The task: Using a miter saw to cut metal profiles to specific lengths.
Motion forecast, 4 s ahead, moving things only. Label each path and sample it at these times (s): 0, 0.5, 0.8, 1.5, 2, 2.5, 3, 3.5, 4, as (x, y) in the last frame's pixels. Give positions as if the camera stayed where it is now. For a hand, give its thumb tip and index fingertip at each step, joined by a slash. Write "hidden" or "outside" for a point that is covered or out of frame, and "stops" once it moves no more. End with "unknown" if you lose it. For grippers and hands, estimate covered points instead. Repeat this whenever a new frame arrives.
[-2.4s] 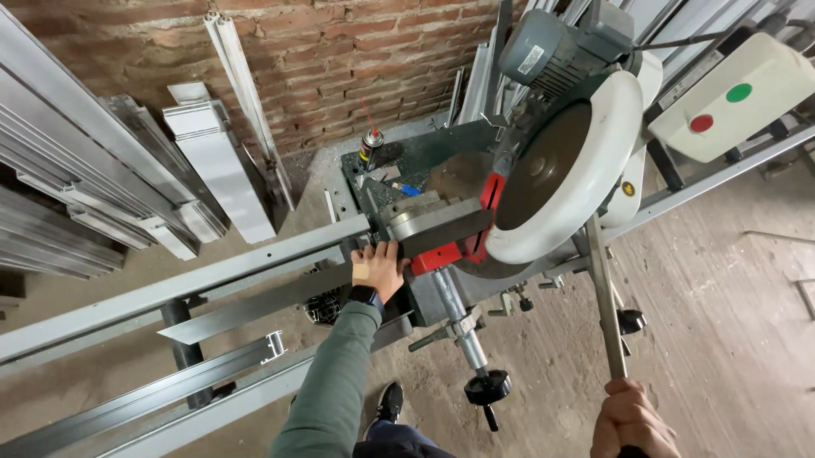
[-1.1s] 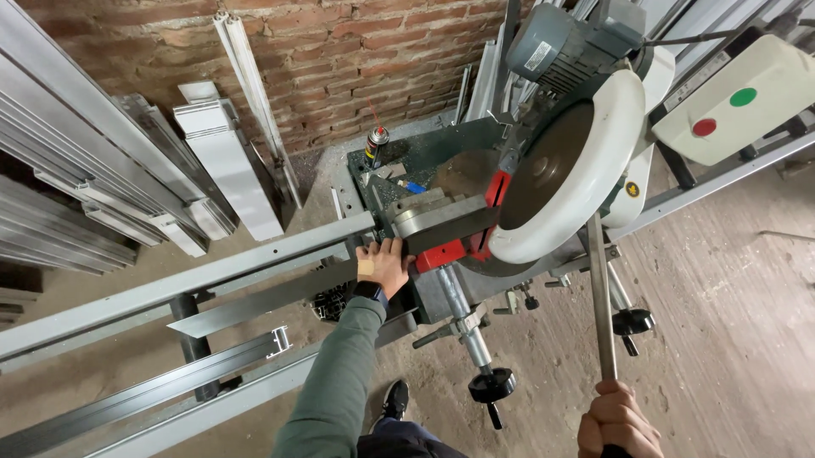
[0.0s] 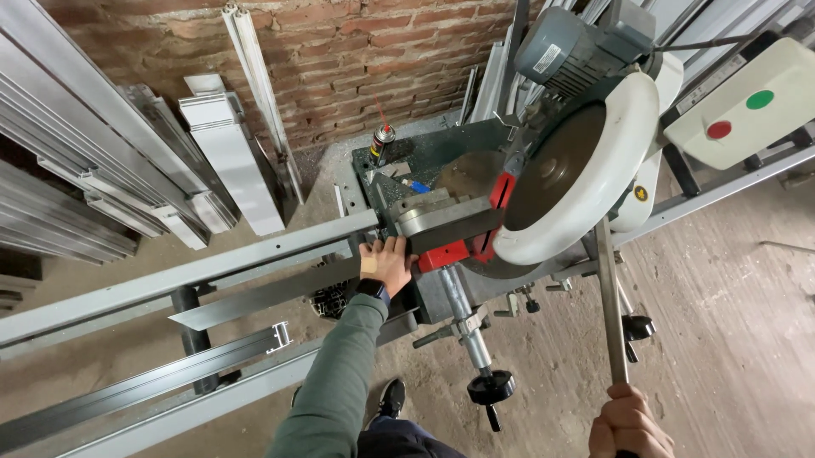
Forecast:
miter saw head with white blade guard and lever: (602, 153) (592, 155) (588, 156) (593, 166) (601, 170) (632, 155) (627, 153) (612, 156) (604, 159)
right hand: (602, 404)/(611, 434) (586, 403)/(593, 434) (563, 408)/(574, 434) (519, 407)/(529, 427) (534, 418)/(539, 429) (643, 393)/(664, 423) (640, 394)/(660, 424) (598, 402)/(615, 433) (580, 402)/(594, 432)

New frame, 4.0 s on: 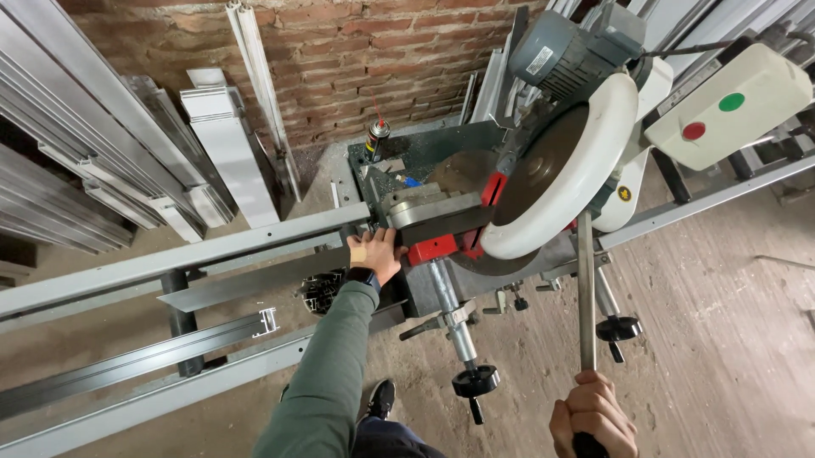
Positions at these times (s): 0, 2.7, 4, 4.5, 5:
miter saw head with white blade guard and lever: (586, 151) (570, 100) stops
dark gray mitered aluminum profile: (325, 262) outside (4, 437) (28, 426) (32, 419)
dark gray mitered aluminum profile: (134, 363) (134, 363) (91, 367) (100, 364) (117, 325)
left hand: (403, 248)/(391, 237) (131, 276)/(143, 245) (95, 414)/(110, 380) (118, 403)/(127, 374) (117, 387)/(127, 366)
right hand: (560, 391)/(573, 420) (599, 228)/(607, 226) (294, 314)/(297, 276) (295, 307)/(290, 279) (304, 265)/(309, 264)

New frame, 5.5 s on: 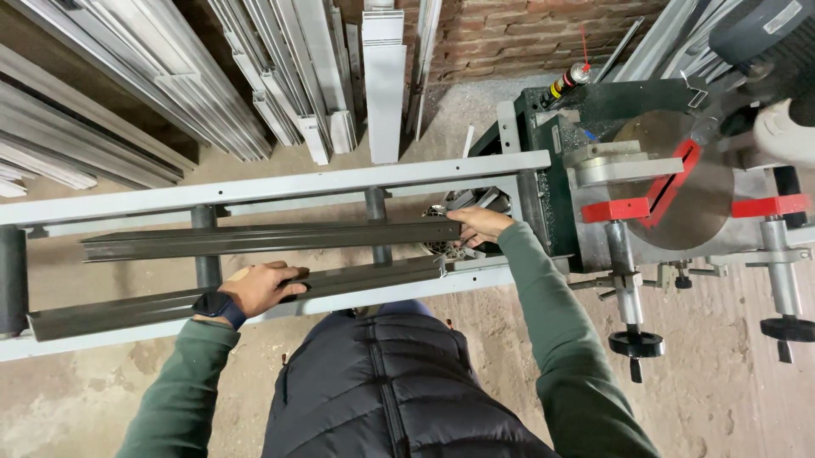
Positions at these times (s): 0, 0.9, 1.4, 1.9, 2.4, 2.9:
dark gray mitered aluminum profile: (239, 298) (265, 299) (268, 288) (272, 275) (328, 262) (336, 254)
dark gray mitered aluminum profile: (273, 238) (271, 260) (266, 256) (271, 252) (327, 242) (320, 232)
left hand: (303, 289)/(306, 272) (314, 293)/(312, 277) (300, 280)/(303, 272) (314, 265)/(308, 259) (192, 274)/(132, 257) (183, 287)/(131, 268)
right hand: (449, 214)/(444, 227) (452, 239)/(444, 224) (445, 254)/(444, 241) (448, 254)/(448, 246) (455, 267)/(473, 241) (474, 253)/(490, 230)

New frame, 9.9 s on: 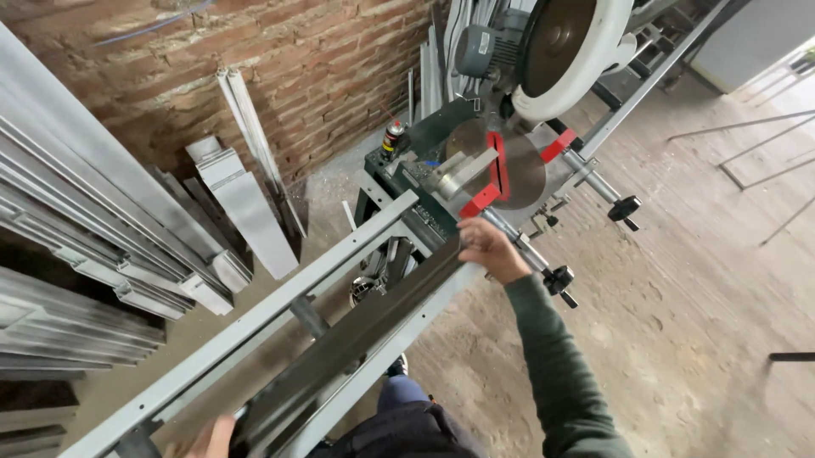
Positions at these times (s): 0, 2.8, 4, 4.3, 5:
miter saw head with white blade guard and lever: (569, 48) (572, 32) (556, 74) (553, 83) (556, 72)
dark gray mitered aluminum profile: (334, 359) (390, 244) stops
left hand: (240, 456)/(228, 427) (438, 216)/(423, 207) stops
right hand: (462, 258)/(460, 227) outside unknown

